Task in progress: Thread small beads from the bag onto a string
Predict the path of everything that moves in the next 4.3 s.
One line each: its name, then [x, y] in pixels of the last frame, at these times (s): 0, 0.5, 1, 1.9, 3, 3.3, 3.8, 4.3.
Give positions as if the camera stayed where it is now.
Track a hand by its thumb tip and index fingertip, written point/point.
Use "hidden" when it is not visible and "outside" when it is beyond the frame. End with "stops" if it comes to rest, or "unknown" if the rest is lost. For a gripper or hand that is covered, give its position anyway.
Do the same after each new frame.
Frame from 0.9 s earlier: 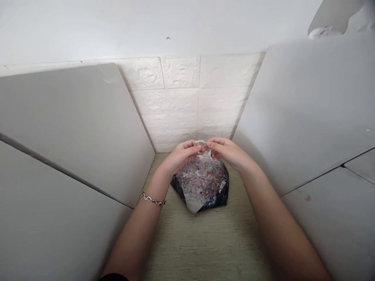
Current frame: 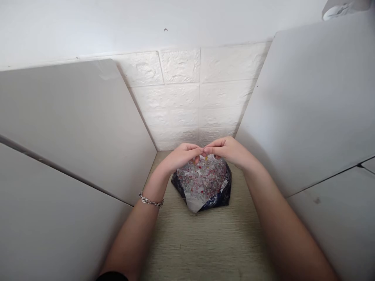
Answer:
small beaded string loop: [204, 155] [203, 156] [200, 155] [198, 150] hidden hidden hidden hidden
left hand: [203, 151]/[203, 160] [204, 149]/[200, 159] [205, 147]/[201, 156] [202, 142]/[202, 149] [173, 157]/[173, 161] [171, 149]/[176, 145] [198, 154]/[200, 155] unknown
right hand: [204, 151]/[203, 155] [203, 148]/[204, 150] [203, 145]/[205, 150] [204, 140]/[205, 146] [233, 148]/[230, 144] [244, 181]/[241, 174] [241, 180]/[237, 176] [247, 152]/[237, 144]

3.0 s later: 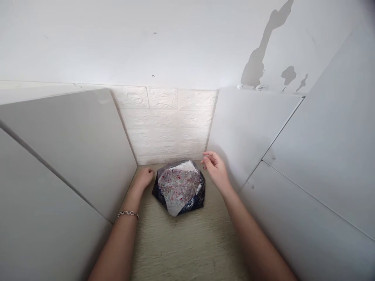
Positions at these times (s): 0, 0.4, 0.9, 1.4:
left hand: [155, 171]/[155, 176] [154, 163]/[158, 160] [178, 167]/[180, 168] unknown
right hand: [204, 158]/[202, 156] [213, 183]/[212, 179] [211, 183]/[209, 181] [211, 159]/[206, 155]

